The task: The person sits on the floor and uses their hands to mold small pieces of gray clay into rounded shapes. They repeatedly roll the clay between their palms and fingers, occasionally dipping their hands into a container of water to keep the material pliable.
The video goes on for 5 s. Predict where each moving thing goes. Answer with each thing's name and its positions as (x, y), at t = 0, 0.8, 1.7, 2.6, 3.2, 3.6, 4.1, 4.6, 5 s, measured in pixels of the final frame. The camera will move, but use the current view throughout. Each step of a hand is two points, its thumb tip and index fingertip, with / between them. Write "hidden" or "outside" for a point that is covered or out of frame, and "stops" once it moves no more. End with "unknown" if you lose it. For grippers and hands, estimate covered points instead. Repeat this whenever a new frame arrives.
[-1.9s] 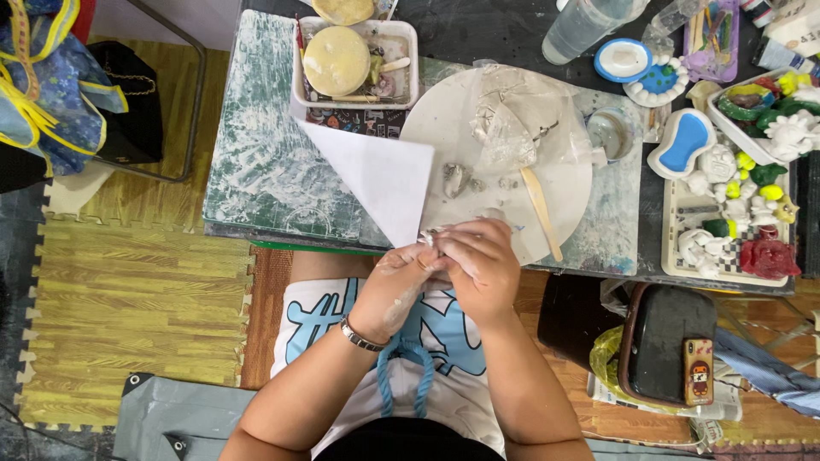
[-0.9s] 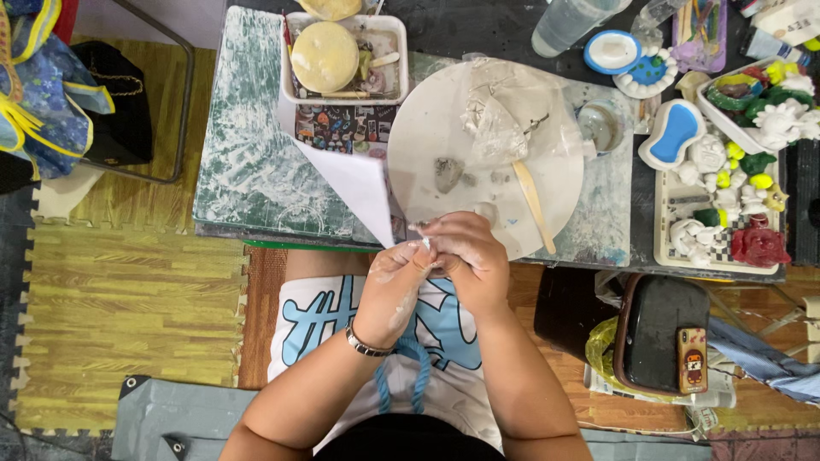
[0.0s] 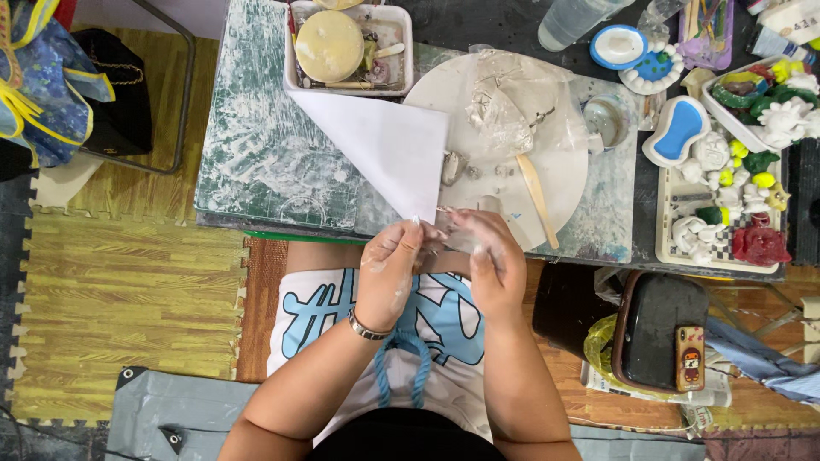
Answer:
small piece of gray clay: (427, 239) (440, 253) (432, 258) (440, 262) (449, 262) (452, 258) (478, 252) hidden hidden
left hand: (413, 229)/(433, 238) (430, 248)/(444, 264) (436, 265)/(446, 263) (431, 252)/(442, 260) (454, 259)/(454, 267) (434, 250)/(461, 252) (438, 250)/(472, 239) (403, 222)/(450, 178) (483, 350)/(500, 260)
right hand: (471, 248)/(463, 217) (428, 272)/(441, 242) (436, 276)/(434, 250) (439, 270)/(460, 215) (439, 276)/(446, 241) (452, 256)/(461, 241) (473, 254)/(484, 234) (434, 284)/(432, 259) (509, 269)/(502, 204)

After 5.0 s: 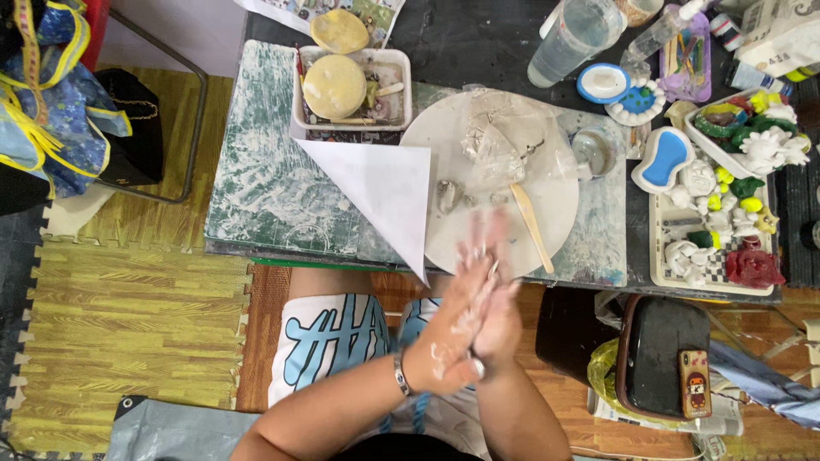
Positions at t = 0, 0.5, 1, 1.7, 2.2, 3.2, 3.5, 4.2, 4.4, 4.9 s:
left hand: (480, 369)/(494, 281) (440, 272)/(457, 215) (459, 145)/(446, 83) (519, 249)/(501, 157) (502, 220)/(494, 145) (388, 213)/(411, 148) (468, 277)/(467, 207) (490, 294)/(479, 212) (452, 253)/(452, 173) (486, 292)/(480, 214)
right hand: (503, 290)/(495, 229) (473, 302)/(481, 217) (480, 221)/(477, 158) (556, 170)/(550, 91) (529, 196)/(520, 120) (412, 304)/(441, 214) (494, 252)/(520, 173) (514, 286)/(528, 204) (471, 340)/(501, 238) (484, 290)/(510, 214)

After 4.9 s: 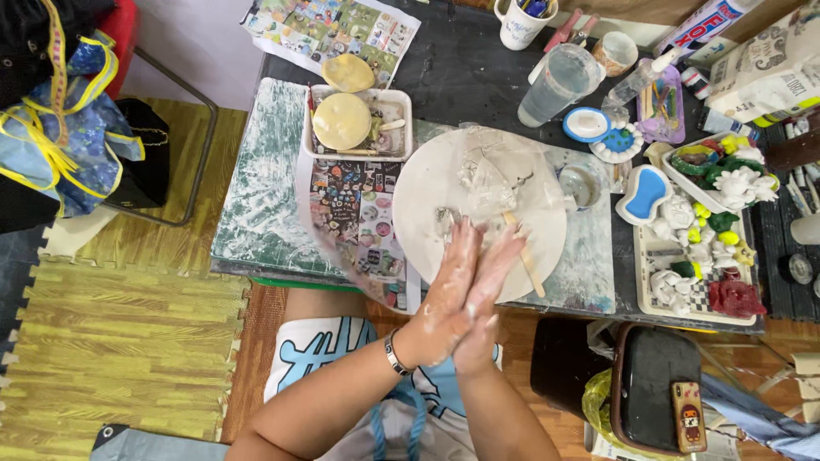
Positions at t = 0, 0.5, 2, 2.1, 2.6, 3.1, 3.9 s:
left hand: (483, 307)/(476, 237) (491, 314)/(490, 257) (461, 229)/(471, 246) (460, 226)/(473, 239) (473, 226)/(477, 226) (476, 224)/(479, 231) (478, 229)/(480, 236)
right hand: (480, 305)/(504, 238) (557, 257)/(583, 207) (480, 226)/(466, 213) (482, 226)/(469, 217) (489, 225)/(478, 216) (489, 230)/(479, 217) (494, 234)/(483, 226)

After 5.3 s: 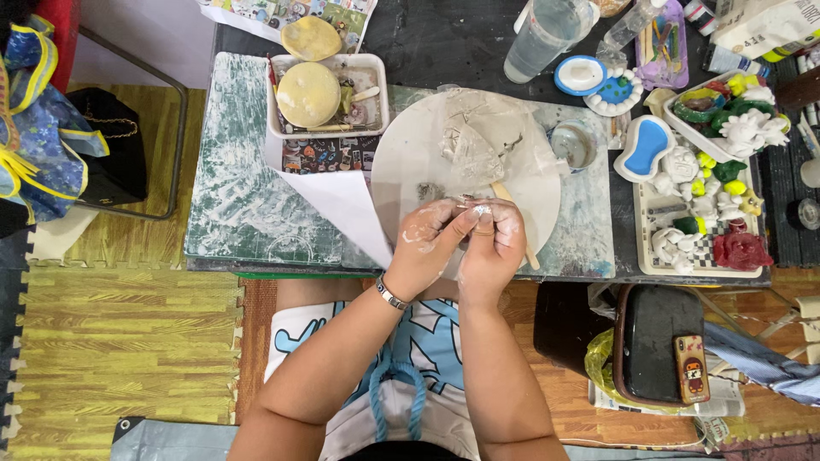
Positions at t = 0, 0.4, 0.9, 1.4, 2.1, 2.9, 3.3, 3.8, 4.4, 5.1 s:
small piece of gray clay: (477, 213) (485, 217) (403, 242) (401, 271) (412, 327) (414, 324) (419, 336) (426, 338) (420, 334) hidden
left hand: (473, 215)/(474, 211) (478, 221)/(474, 219) (407, 246)/(412, 235) (395, 270)/(409, 260) (407, 313)/(423, 307) (405, 323)/(414, 327) (423, 339)/(422, 340) (434, 335)/(436, 338) (403, 329)/(430, 336) (293, 349)/(335, 280)
right hand: (485, 211)/(479, 212) (502, 209)/(489, 213) (495, 187)/(499, 176) (486, 215)/(490, 198) (415, 350)/(418, 317) (413, 348)/(417, 319) (419, 354)/(430, 335) (429, 354)/(430, 340) (452, 332)/(446, 322) (376, 404)/(360, 354)

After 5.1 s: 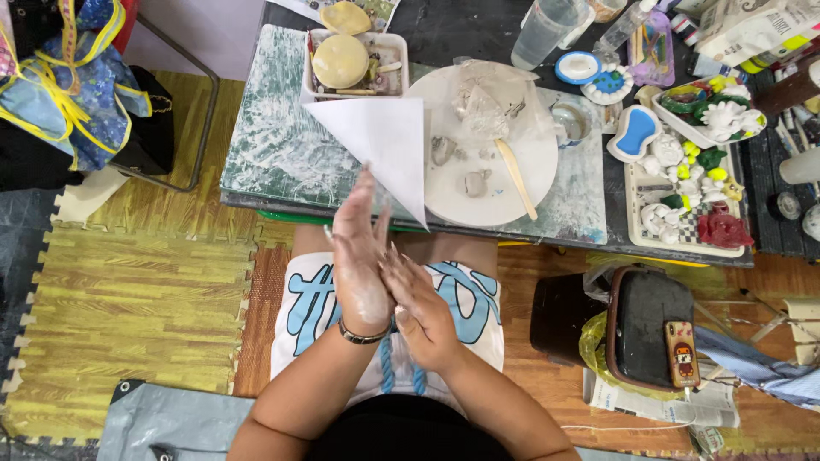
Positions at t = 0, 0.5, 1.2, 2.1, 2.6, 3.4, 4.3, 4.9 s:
left hand: (333, 234)/(369, 191) (353, 232)/(400, 193) (417, 263)/(422, 218) (391, 278)/(416, 213) (377, 265)/(420, 213) (401, 268)/(421, 203) (425, 266)/(443, 218) (416, 273)/(442, 226)
right hand: (395, 305)/(383, 267) (387, 318)/(393, 254) (421, 275)/(455, 203) (414, 290)/(461, 217) (424, 320)/(474, 244) (432, 323)/(469, 223) (427, 332)/(483, 235) (444, 301)/(504, 223)

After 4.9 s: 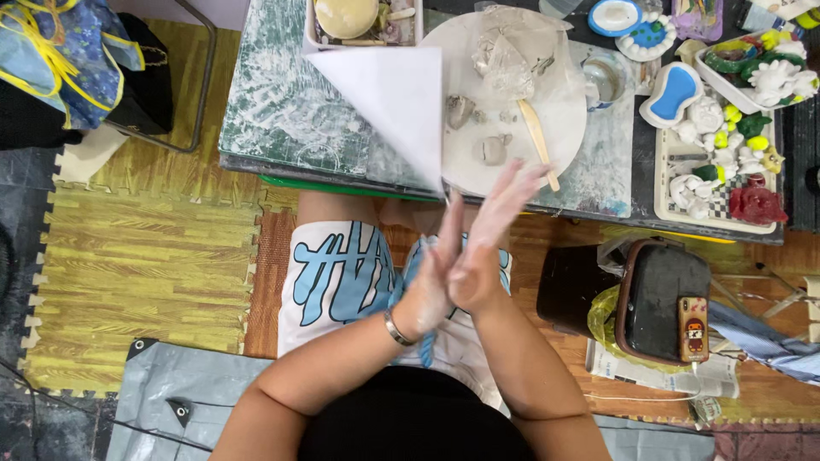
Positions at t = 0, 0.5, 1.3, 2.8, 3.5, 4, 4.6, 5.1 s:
small piece of gray clay: hidden hidden (492, 92) (525, 93) (511, 107) (503, 101) (502, 111) (501, 115)
left hand: (425, 246)/(455, 192) (417, 161)/(469, 135) (440, 59)/(508, 48) (509, 101)/(512, 115) (506, 106)/(506, 117) (501, 101)/(499, 111) (494, 110)/(498, 121) (500, 119)/(504, 138)
right hand: (456, 280)/(528, 194) (412, 201)/(460, 116) (506, 12)/outside (532, 100)/(541, 79) (504, 129)/(508, 98) (493, 120)/(501, 89) (503, 105)/(511, 94) (502, 113)/(510, 110)

